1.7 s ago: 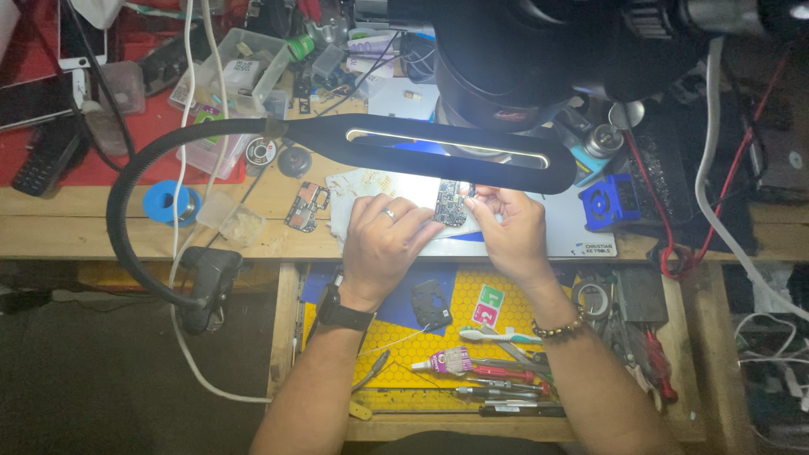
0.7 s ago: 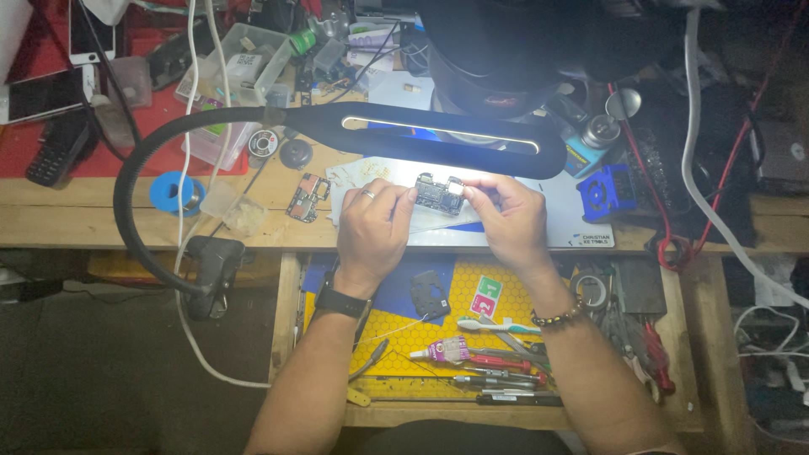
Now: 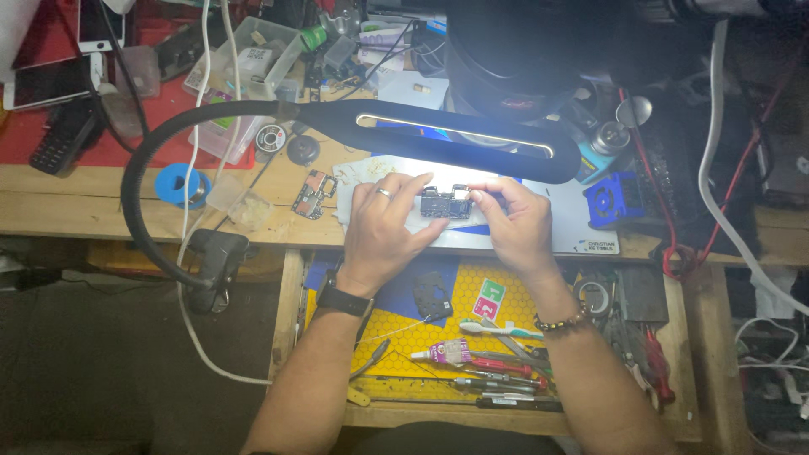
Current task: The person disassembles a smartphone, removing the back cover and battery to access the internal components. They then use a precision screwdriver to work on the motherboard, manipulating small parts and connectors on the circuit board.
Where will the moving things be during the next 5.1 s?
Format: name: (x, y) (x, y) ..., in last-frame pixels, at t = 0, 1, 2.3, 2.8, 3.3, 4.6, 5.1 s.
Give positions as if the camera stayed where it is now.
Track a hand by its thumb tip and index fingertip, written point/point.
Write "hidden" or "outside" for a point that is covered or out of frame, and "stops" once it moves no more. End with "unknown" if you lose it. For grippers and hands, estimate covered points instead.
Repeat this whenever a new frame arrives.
green and black soldering iron: hidden hidden hidden hidden hidden (688, 10) (646, 27)
left hand: (444, 224)/(432, 176) (444, 227)/(431, 190) (454, 225)/(445, 190) (453, 226)/(444, 188) stops
right hand: (476, 194)/(471, 185) (477, 194)/(470, 185) (480, 197)/(477, 185) (480, 195)/(479, 185) (486, 224)/(489, 207) (648, 17)/(653, 17) (616, 38)/(618, 26)

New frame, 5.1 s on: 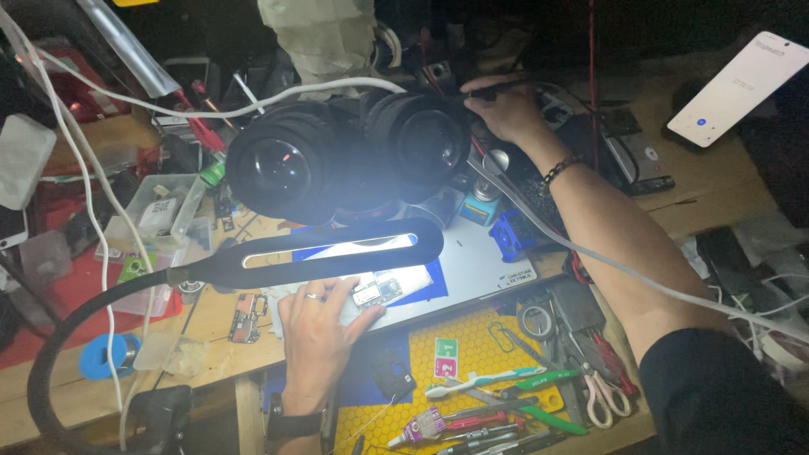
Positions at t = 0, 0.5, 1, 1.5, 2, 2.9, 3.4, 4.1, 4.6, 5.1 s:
smartphone motherboard: (377, 291) (377, 292) (376, 294) (371, 294) (368, 299) (360, 298) (358, 298) (356, 306) stops
green and black soldering iron: (487, 91) (495, 63) (478, 75) (583, 114) (493, 296) (448, 326) (445, 323) (439, 329) stops
left hand: (379, 312)/(355, 281) (380, 313)/(354, 283) (379, 312)/(354, 283) (374, 315)/(350, 286) (363, 321)/(348, 292) (371, 326)/(338, 303) (370, 327)/(337, 304) (374, 333)/(340, 320) (374, 334)/(344, 306) (374, 334)/(345, 309)
right hand: (467, 105)/(465, 95) (469, 77)/(472, 81) (459, 87)/(456, 81) (560, 106)/(565, 98) (484, 300)/(477, 282) (429, 325)/(434, 306) (426, 325)/(431, 306) (421, 328)/(425, 311) stops

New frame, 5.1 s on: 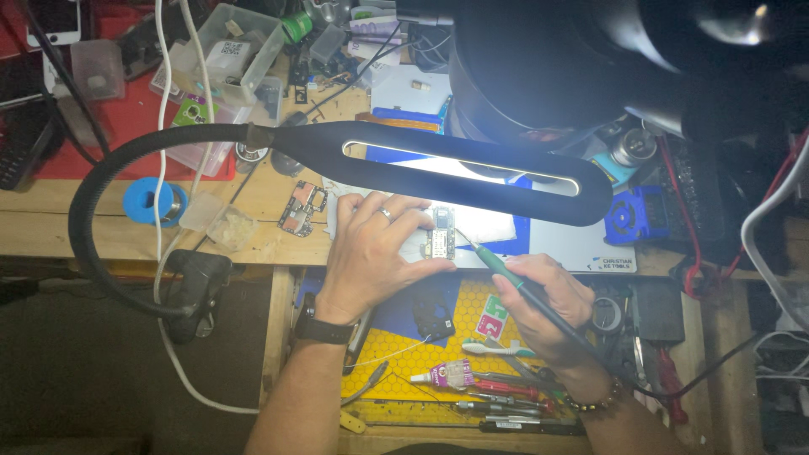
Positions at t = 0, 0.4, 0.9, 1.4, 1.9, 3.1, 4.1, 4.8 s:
green and black soldering iron: (518, 284) (518, 286) (519, 287) (522, 285) (522, 284) (526, 286) (527, 290) (570, 285)
left hand: (450, 267)/(428, 230) (450, 268)/(428, 232) (451, 269)/(430, 231) (446, 268)/(429, 233) (447, 268)/(429, 234) (447, 269)/(429, 237) (450, 274)/(433, 242) (425, 274)/(417, 265)
right hand: (499, 277)/(511, 264) (498, 277)/(509, 267) (499, 278)/(512, 267) (502, 275)/(511, 263) (502, 275)/(511, 264) (502, 275)/(511, 265) (505, 276)/(514, 267) (547, 268)/(556, 265)

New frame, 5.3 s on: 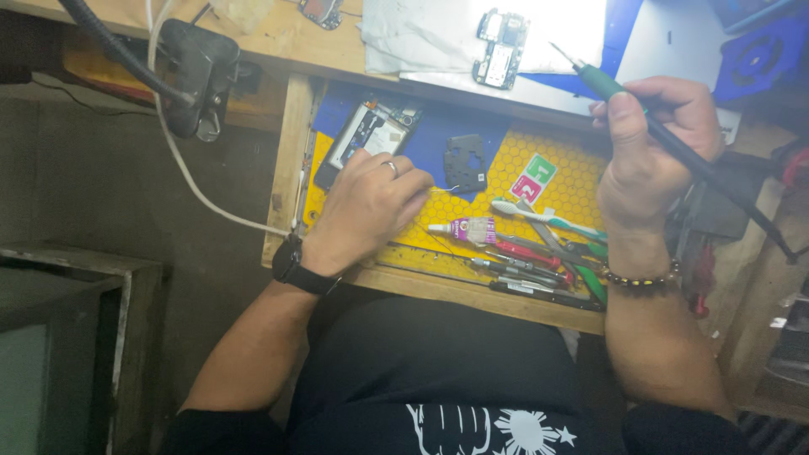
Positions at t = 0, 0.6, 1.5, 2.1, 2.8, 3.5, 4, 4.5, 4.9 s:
green and black soldering iron: (645, 121) (653, 118) (667, 105) (659, 103) (645, 91) (617, 105) (420, 118) (502, 161) (506, 180)
left hand: (426, 195)/(424, 187) (406, 151)/(391, 151) (507, 183)/(501, 184) (429, 160)/(413, 161) (275, 122)/(233, 91) (247, 129)/(256, 119) (309, 79)/(337, 65) (267, 102)/(287, 83) (337, 181)/(317, 175)
right hand: (622, 99)/(637, 93) (626, 91)/(637, 86) (630, 99)/(653, 73) (619, 99)/(639, 82) (606, 97)/(626, 79) (596, 111)/(596, 93) (372, 175)/(381, 120) (453, 174)/(466, 156) (457, 193)/(471, 175)

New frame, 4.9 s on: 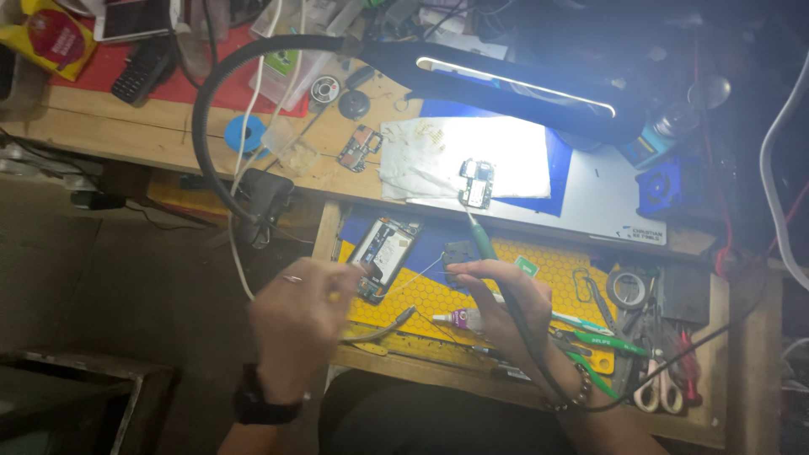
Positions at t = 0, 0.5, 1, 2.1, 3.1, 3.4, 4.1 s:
green and black soldering iron: (498, 272) (500, 272) (490, 277) (492, 275) (576, 238) (590, 211) (557, 223)
left hand: (363, 272)/(347, 266) (448, 290)/(450, 273) (434, 302)/(445, 280) (281, 155)/(278, 155) (461, 177)/(460, 172) (486, 175)/(483, 176) (485, 172)/(481, 172)
right hand: (460, 282)/(470, 267) (464, 285)/(474, 271) (456, 292)/(465, 279) (456, 288)/(463, 275) (545, 233)/(552, 206) (561, 198)/(566, 185) (531, 211)/(543, 197)

